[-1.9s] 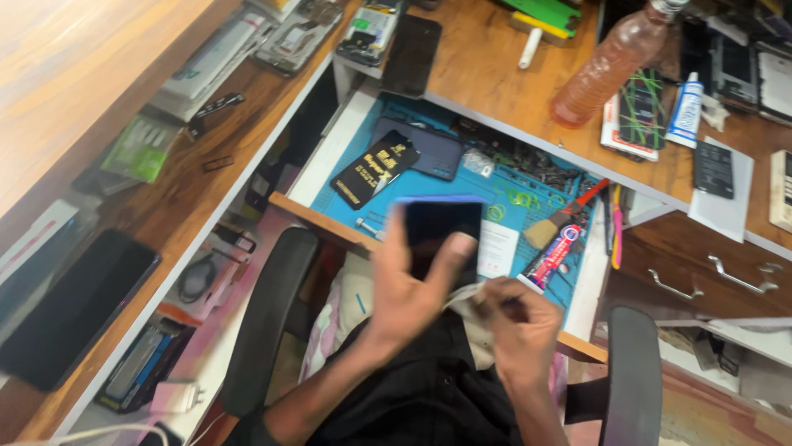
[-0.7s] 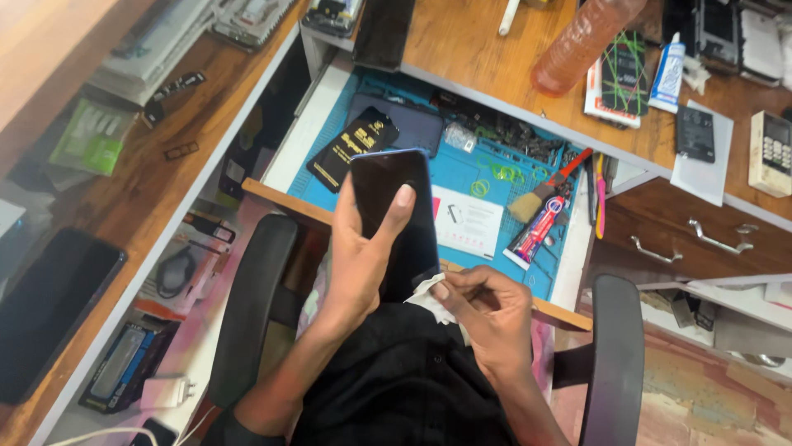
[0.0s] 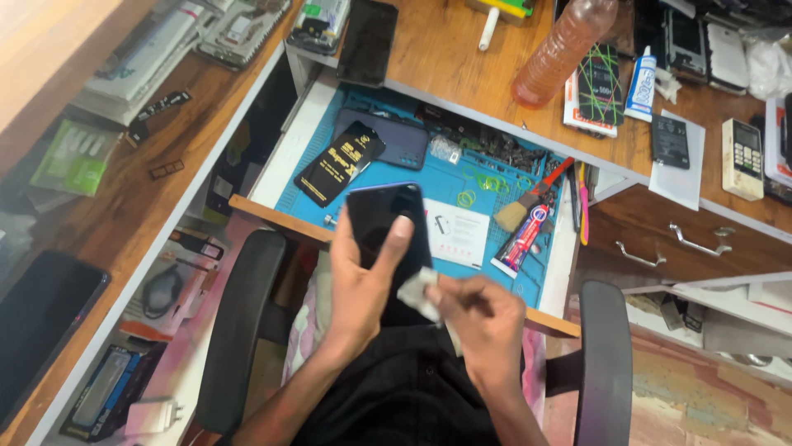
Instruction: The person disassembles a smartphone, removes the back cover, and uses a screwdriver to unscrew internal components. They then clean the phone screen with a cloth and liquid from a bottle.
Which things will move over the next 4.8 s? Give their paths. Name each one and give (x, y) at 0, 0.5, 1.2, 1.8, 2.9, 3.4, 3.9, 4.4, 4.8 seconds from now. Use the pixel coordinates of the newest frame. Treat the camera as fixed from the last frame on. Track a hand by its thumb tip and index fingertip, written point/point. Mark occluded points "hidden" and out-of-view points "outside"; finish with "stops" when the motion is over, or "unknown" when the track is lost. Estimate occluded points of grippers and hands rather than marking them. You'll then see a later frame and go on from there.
blue-edged smartphone: (392, 254) (418, 278) (423, 275) (413, 263) (425, 272) (432, 284) (437, 292) (435, 273) (423, 269)
small white cleaning cloth: (420, 292) (443, 233) (452, 252) (434, 280) (449, 246) (469, 234) (448, 230) (420, 272) (407, 270)
left hand: (405, 225)/(387, 194) (423, 248)/(410, 204) (431, 245)/(411, 199) (365, 216)/(432, 207) (387, 230)/(437, 217) (400, 237)/(453, 226) (410, 238)/(474, 288) (410, 237)/(454, 223) (398, 245)/(425, 216)
right hand: (432, 291)/(438, 285) (450, 242)/(455, 235) (459, 247)/(468, 251) (448, 276)/(455, 264) (458, 248)/(462, 239) (477, 243)/(481, 233) (461, 230)/(462, 217) (434, 269)/(433, 257) (421, 261)/(430, 248)

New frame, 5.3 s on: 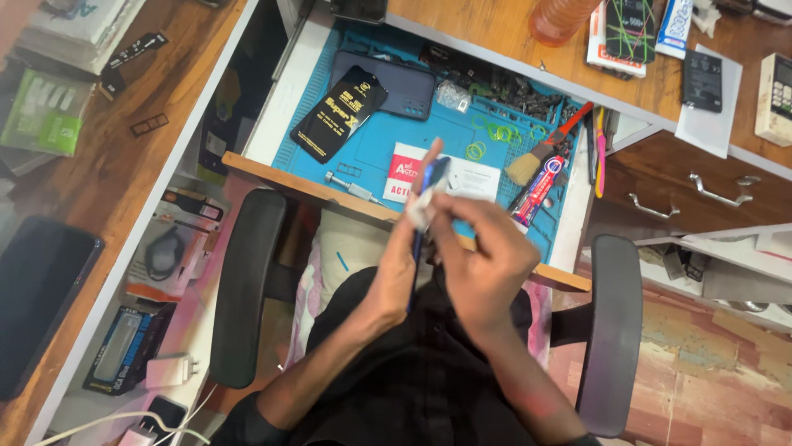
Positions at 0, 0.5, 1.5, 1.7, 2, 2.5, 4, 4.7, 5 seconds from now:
blue-edged smartphone: (422, 235) (422, 233) (386, 214) (403, 225) (400, 225) (382, 196) (397, 221) (414, 245) (403, 223)
small white cleaning cloth: (421, 211) (429, 186) (394, 247) (409, 221) (410, 235) (383, 287) (422, 238) (422, 197) (405, 227)
left hand: (416, 203)/(428, 158) (408, 202)/(436, 174) (366, 179)/(376, 129) (383, 201)/(395, 137) (377, 201)/(391, 135) (328, 158)/(360, 114) (336, 183)/(383, 142) (380, 194)/(420, 153) (355, 177)/(398, 136)
right hand: (433, 210)/(445, 196) (431, 204)/(439, 189) (400, 248)/(404, 231) (416, 230)/(419, 216) (416, 238)/(420, 224) (390, 292)/(400, 273) (441, 244)/(436, 232) (404, 265)/(433, 194) (383, 317)/(402, 223)

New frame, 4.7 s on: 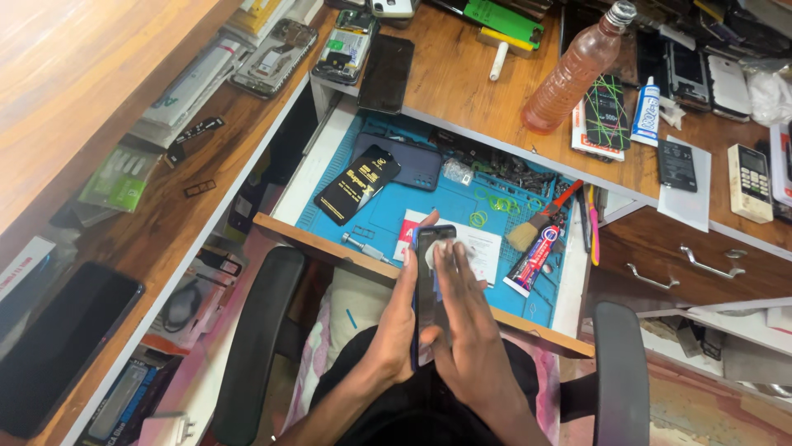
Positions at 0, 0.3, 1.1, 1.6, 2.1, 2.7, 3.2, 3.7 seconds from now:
blue-edged smartphone: (429, 296) (420, 277) (435, 314) (429, 314) (437, 301) (439, 313) (434, 298) (427, 284)
small white cleaning cloth: (437, 254) (422, 279) (447, 261) (438, 263) (436, 263) (445, 282) (438, 284) (437, 266)
left hand: (401, 251)/(434, 218) (380, 236)/(416, 204) (419, 267)/(457, 255) (411, 264)/(448, 235) (404, 262)/(446, 229) (412, 270)/(450, 235) (397, 257)/(436, 222) (383, 236)/(428, 203)
right hand: (421, 314)/(446, 252) (401, 361)/(419, 276) (423, 358)/(451, 262) (418, 357)/(447, 259) (408, 378)/(440, 271) (437, 377)/(458, 273) (427, 360)/(452, 272) (430, 366)/(443, 257)

